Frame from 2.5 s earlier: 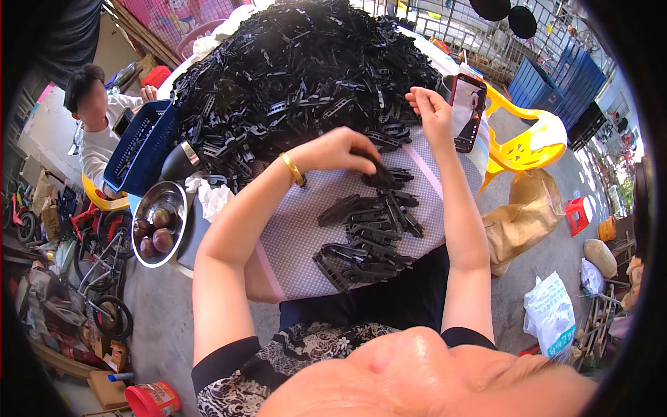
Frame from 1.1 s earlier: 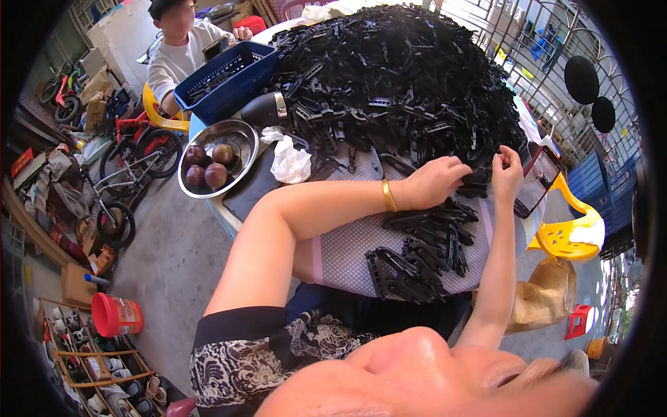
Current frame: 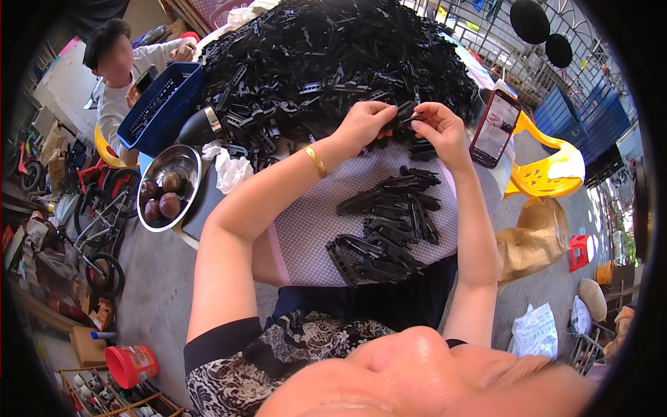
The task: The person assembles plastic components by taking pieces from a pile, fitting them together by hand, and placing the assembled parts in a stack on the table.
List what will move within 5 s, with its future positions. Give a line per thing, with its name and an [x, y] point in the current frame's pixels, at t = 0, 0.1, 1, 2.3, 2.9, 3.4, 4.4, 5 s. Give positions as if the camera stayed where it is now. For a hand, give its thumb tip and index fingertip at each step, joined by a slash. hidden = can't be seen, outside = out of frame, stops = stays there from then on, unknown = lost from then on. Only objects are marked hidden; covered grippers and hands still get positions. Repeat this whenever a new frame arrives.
black plastic clip: [402, 116] [403, 116] [410, 121] [416, 165] [397, 169] stops
black plastic clip: hidden hidden hidden hidden [417, 152] [413, 114] stops
left hand: [396, 110]/[398, 115] [396, 111]/[398, 117] [397, 127]/[400, 110] [419, 163]/[427, 151] [413, 165]/[410, 150] [410, 127]/[407, 116] [406, 119]/[407, 107] [400, 125]/[402, 109]
right hand: [414, 122]/[414, 110] [415, 122]/[414, 111] [409, 130]/[414, 114] [457, 125]/[466, 126] [436, 143]/[437, 131] [430, 116]/[434, 91] [412, 121]/[413, 104] [409, 132]/[412, 113]

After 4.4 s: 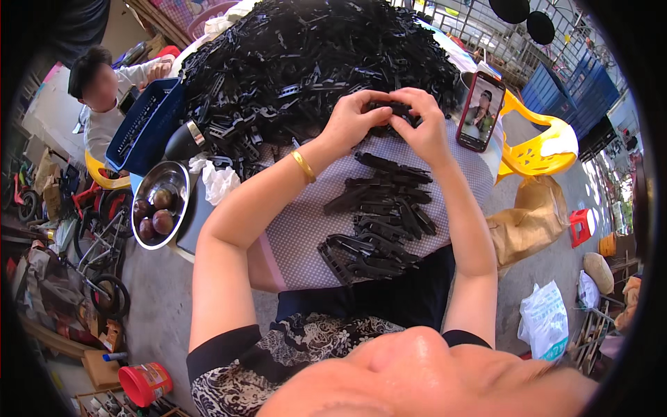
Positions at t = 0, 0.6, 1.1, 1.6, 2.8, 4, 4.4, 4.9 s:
black plastic clip: [392, 108] [391, 109] [393, 111] [401, 170] hidden hidden hidden hidden
black plastic clip: hidden hidden hidden hidden [385, 107] [399, 113] stops
left hand: [388, 111]/[388, 99] [383, 118]/[384, 102] [385, 119]/[386, 102] [411, 180]/[409, 169] [392, 115]/[380, 84] [392, 104]/[392, 106] [390, 105]/[388, 99] [392, 115]/[394, 98]
right hand: [394, 113]/[394, 96] [392, 124]/[394, 105] [396, 121]/[395, 109] [431, 113]/[431, 108] [402, 113]/[403, 104] [398, 117]/[398, 102] [398, 105]/[406, 87] [398, 122]/[402, 108]

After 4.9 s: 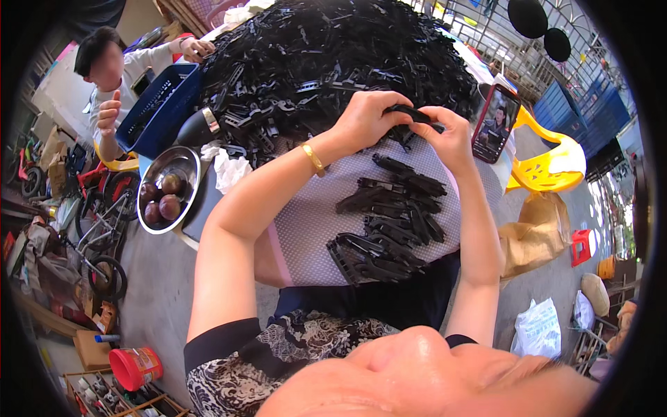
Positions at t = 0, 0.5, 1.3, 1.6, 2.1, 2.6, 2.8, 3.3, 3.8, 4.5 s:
black plastic clip: hidden hidden [429, 108] [406, 110] [393, 104] [396, 114] [402, 112] [408, 118] [412, 171] [402, 160]
left hand: [408, 119]/[411, 102] [412, 133]/[416, 120] [413, 134]/[413, 132] [402, 120]/[402, 105] [392, 111]/[390, 95] [397, 122]/[397, 104] [398, 120]/[401, 103] [400, 125]/[405, 107] [407, 186]/[422, 171] [388, 136]/[383, 129]
right hand: [413, 127]/[418, 113] [453, 97]/[444, 93] [427, 107]/[430, 95] [413, 114]/[412, 101] [417, 116]/[410, 111] [407, 123]/[409, 118] [407, 122]/[417, 112] [409, 128]/[415, 114] [425, 108]/[422, 105] [407, 140]/[401, 132]

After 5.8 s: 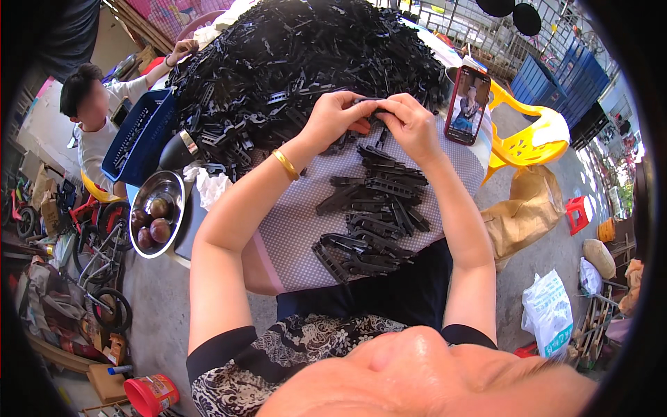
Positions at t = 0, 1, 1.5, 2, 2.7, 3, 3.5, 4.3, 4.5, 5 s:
black plastic clip: [372, 107] [373, 102] [377, 152] stops
black plastic clip: hidden hidden hidden [394, 102] [365, 103] [371, 103] [377, 110] [373, 105] [377, 107] [381, 108]
left hand: [370, 100]/[370, 105] [371, 108]/[371, 97] [360, 134]/[352, 128] [353, 143]/[345, 135] [346, 93]/[358, 92] [366, 99]/[370, 94] [360, 96]/[366, 105] [368, 111]/[364, 103] [368, 113]/[367, 102] [370, 113]/[368, 99]
right hand: [381, 114]/[380, 103] [397, 96]/[393, 90] [388, 136]/[385, 132] [394, 103]/[388, 95] [381, 118]/[375, 94] [384, 116]/[380, 94] [379, 115]/[384, 101] [376, 116]/[385, 95] [376, 122]/[380, 105] [400, 96]/[393, 90]

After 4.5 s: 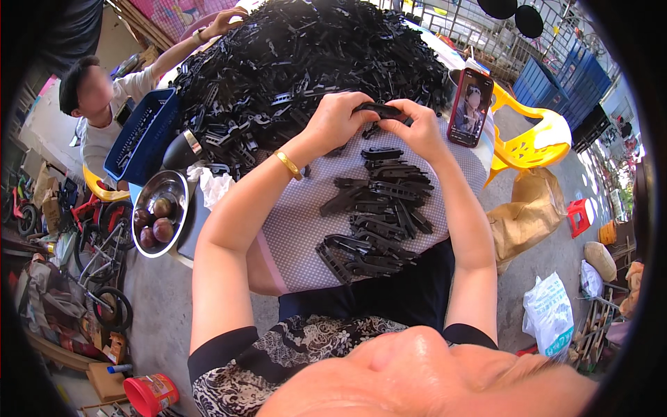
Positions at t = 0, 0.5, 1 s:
black plastic clip: [380, 109] [385, 110] [379, 152]
left hand: [371, 115]/[371, 104] [374, 115]/[372, 101] [357, 143]/[343, 135]
right hand: [380, 124]/[384, 107] [403, 98]/[396, 92] [382, 138]/[377, 127]

